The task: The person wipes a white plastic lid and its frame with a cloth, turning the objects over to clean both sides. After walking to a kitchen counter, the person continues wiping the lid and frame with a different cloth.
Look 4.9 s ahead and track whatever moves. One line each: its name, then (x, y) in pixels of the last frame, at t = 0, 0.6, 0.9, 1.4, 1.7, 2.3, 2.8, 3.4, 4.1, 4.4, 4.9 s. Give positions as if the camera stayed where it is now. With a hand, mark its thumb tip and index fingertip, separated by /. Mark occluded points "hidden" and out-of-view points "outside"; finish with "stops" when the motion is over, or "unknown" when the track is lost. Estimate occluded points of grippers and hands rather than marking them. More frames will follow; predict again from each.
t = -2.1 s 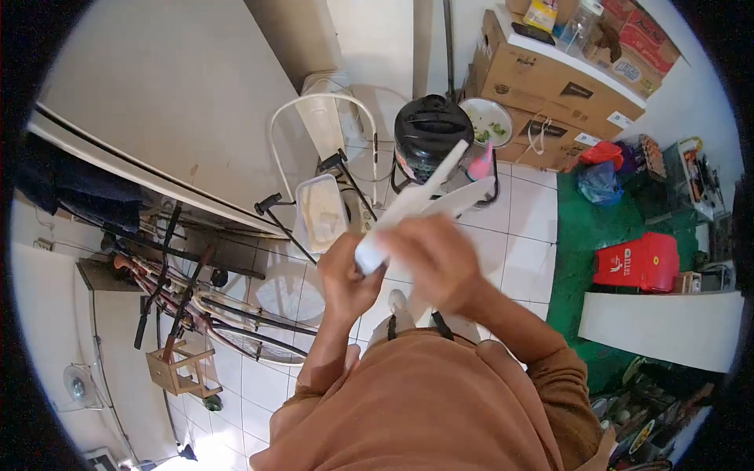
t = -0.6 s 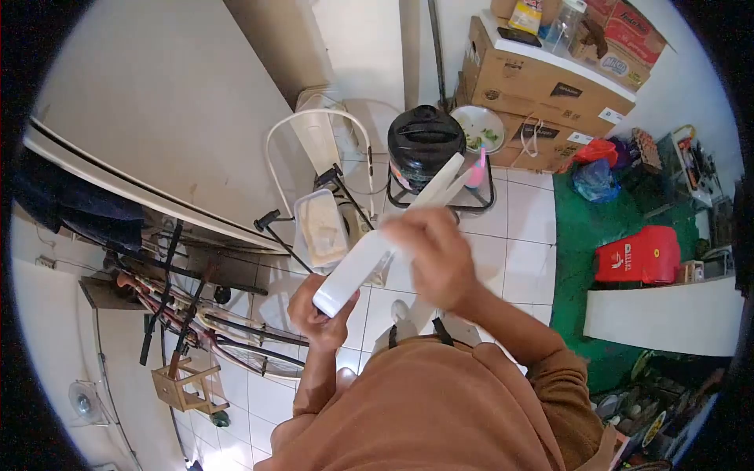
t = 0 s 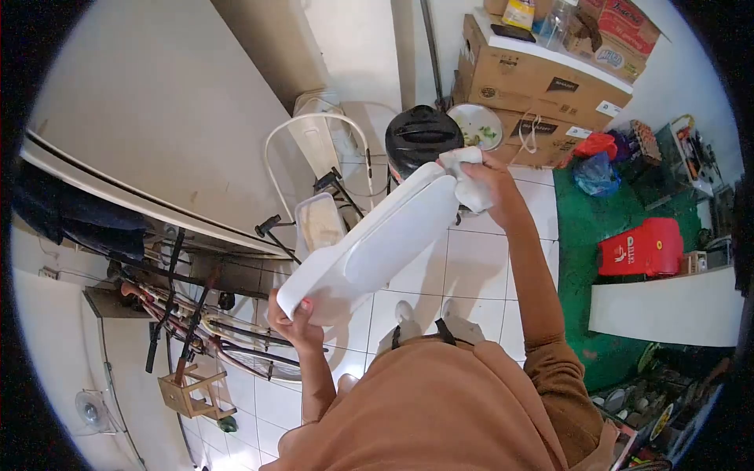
white plastic lid with frame: (377, 241) (388, 251) (397, 268) (424, 228) (400, 250) (392, 255) (394, 252) (437, 218) (376, 259) (390, 260) (415, 263)
small white cloth: (469, 179) (480, 201) (446, 233) (402, 276) (430, 250) (438, 248) (453, 209) (379, 282) (467, 219) (474, 233) (485, 225)
left hand: (305, 301)/(290, 290) (322, 299)/(310, 282) (387, 305)/(383, 281) (403, 270)/(392, 263) (394, 278)/(381, 273) (380, 284)/(366, 281) (371, 289)/(352, 280) (383, 284)/(370, 272) (303, 313)/(298, 284) (324, 305)/(292, 251) (403, 293)/(386, 280)
right hand: (467, 166)/(455, 155) (468, 209)/(458, 194) (428, 246)/(424, 230) (426, 262)/(411, 241) (437, 254)/(423, 232) (441, 243)/(424, 231) (451, 219)/(439, 205) (397, 285)/(389, 273) (450, 244)/(446, 204) (449, 266)/(448, 231) (477, 236)/(478, 195)

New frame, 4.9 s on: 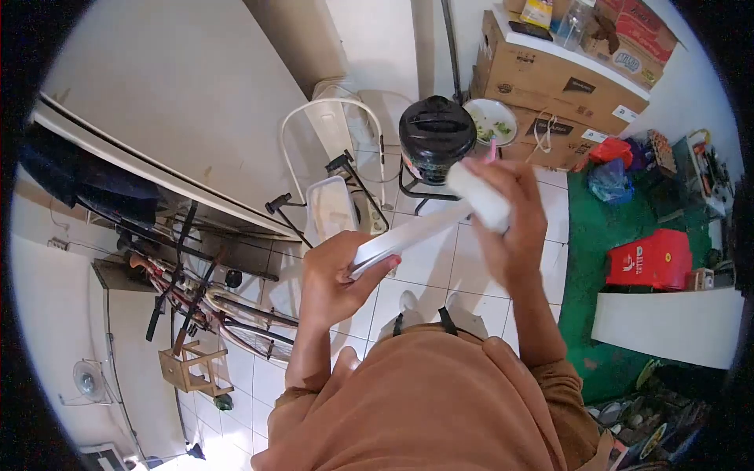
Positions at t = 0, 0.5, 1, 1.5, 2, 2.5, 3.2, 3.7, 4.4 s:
white plastic lid with frame: (410, 233) (417, 206) (402, 220) (427, 205) (429, 212) (411, 231) (457, 188) (446, 206) (416, 223)
small white cloth: (478, 197) (410, 289) (432, 245) (418, 229) (475, 227) (470, 222) (425, 268) (397, 242) (519, 149)
left hand: (396, 263)/(380, 248) (382, 255)/(372, 247) (380, 262)/(368, 260) (369, 273)/(346, 272) (365, 293)/(338, 291) (369, 302)/(352, 297) (375, 279)/(357, 277) (387, 277)/(366, 270) (350, 295)/(328, 286)
right hand: (471, 209)/(472, 166) (404, 269)/(387, 251) (424, 233)/(418, 215) (399, 287)/(397, 266) (465, 246)/(457, 232) (458, 212)/(453, 191) (437, 247)/(427, 230) (392, 289)/(384, 277) (525, 154)/(515, 125)

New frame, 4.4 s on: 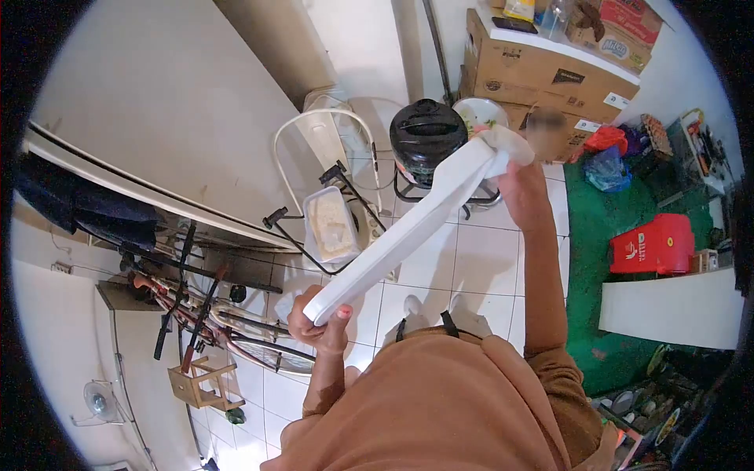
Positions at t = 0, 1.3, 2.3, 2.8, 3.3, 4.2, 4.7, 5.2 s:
white plastic lid with frame: (403, 233) (395, 233) (396, 236) (378, 227) (367, 230) (331, 214) (296, 242) (292, 322)
small white cloth: (504, 150) (433, 250) (449, 197) (412, 248) (468, 208) (421, 235) (364, 300) (384, 246)
left hand: (343, 308)/(323, 300) (399, 269)/(372, 256) (386, 272)/(358, 268) (381, 271)/(356, 262) (303, 244)/(294, 224) (256, 216)/(268, 199) (233, 266)/(240, 255) (247, 340)/(252, 335)
right hand: (510, 154)/(500, 125) (430, 232)/(422, 208) (425, 208)/(424, 184) (404, 231)/(406, 199) (457, 215)/(454, 196) (423, 252)/(413, 220) (381, 292)/(362, 282) (386, 246)/(388, 239)

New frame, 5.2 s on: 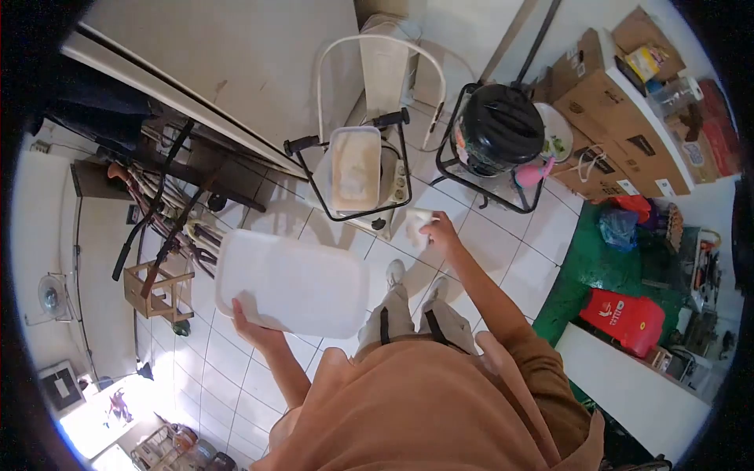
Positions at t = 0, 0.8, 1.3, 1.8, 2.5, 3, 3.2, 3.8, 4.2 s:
white plastic lid with frame: (292, 285) (352, 241) (435, 245) (606, 239) (691, 242) (707, 259) stops
small white cloth: (418, 224) (471, 217) (491, 190) hidden hidden hidden hidden hidden hidden
left hand: (234, 300)/(238, 288) (301, 231)/(300, 228) (410, 234)/(395, 227) (607, 219)/(596, 204) (698, 219)/(692, 216) (715, 242)/(711, 238) (717, 240)/(714, 236) (720, 244)/(718, 240) (717, 249)/(714, 243)
right hand: (422, 226)/(424, 216) (474, 214)/(476, 215) (496, 198)/(494, 199) (554, 303)/(553, 301) (604, 315)/(602, 315) (676, 309)/(676, 309) (693, 305)/(693, 305) (699, 287)/(699, 287) (694, 280)/(691, 285)

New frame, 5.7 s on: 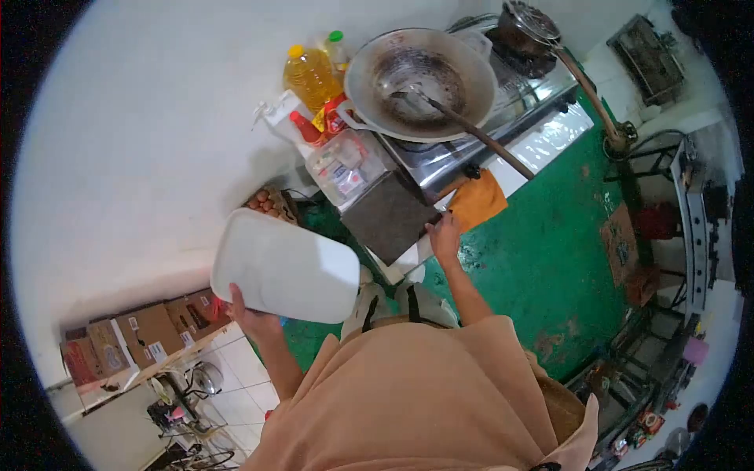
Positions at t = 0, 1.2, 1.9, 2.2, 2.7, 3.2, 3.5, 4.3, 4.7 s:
white plastic lid with frame: (285, 267) (179, 207) (138, 208) (137, 228) (149, 211) (124, 214) (146, 209) (131, 257) (193, 173)
dark gray cloth: (390, 218) (293, 301) (196, 296) (182, 313) (227, 311) (164, 318) (183, 319) (154, 329) (169, 321)
left hand: (231, 285)/(236, 270) (128, 231)/(142, 197) (113, 259)/(120, 221) (113, 269)/(123, 227) (105, 260)/(114, 224) (118, 285)/(130, 243) (123, 277)/(141, 235) (132, 312)/(144, 251) (153, 267)/(169, 230)
right hand: (430, 225)/(440, 215) (385, 263)/(392, 250) (188, 299)/(165, 276) (195, 248)/(195, 224) (208, 310)/(203, 290) (150, 297)/(109, 273) (178, 308)/(140, 278) (160, 277)/(112, 238) (170, 323)/(130, 316)

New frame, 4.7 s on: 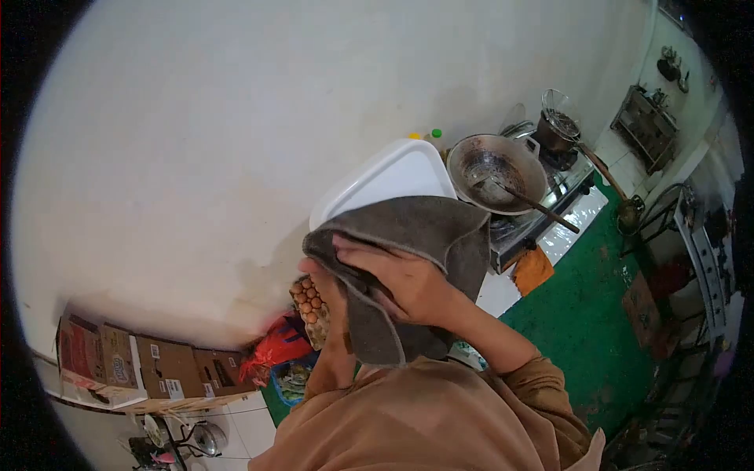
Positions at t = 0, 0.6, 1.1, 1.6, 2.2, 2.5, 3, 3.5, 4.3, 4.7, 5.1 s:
white plastic lid with frame: (391, 186) (419, 190) (380, 268) (391, 269) (381, 302) (383, 281) (368, 269) (382, 239) (382, 268) (394, 239) (381, 202)
dark gray cloth: (403, 265) (395, 263) (424, 265) (447, 258) (418, 269) (438, 273) (426, 287) (449, 272) (460, 240) (475, 252) (451, 236)
left hand: (307, 258)/(331, 232) (366, 252)/(362, 237) (388, 292)/(366, 281) (376, 272)/(359, 269) (371, 269)/(356, 257) (358, 266)/(339, 258) (338, 266)/(322, 265) (342, 254)/(315, 236) (344, 277)/(322, 280) (303, 288)/(285, 278) (293, 254)/(286, 235)
right hand: (372, 284)/(344, 257) (361, 281)/(342, 253) (440, 181)/(432, 182) (468, 176)/(448, 181) (384, 243)/(382, 210) (417, 199)/(413, 184) (421, 235)/(419, 212) (450, 221)/(453, 198) (477, 230)/(468, 203) (506, 201)/(499, 183) (492, 194)/(483, 182)

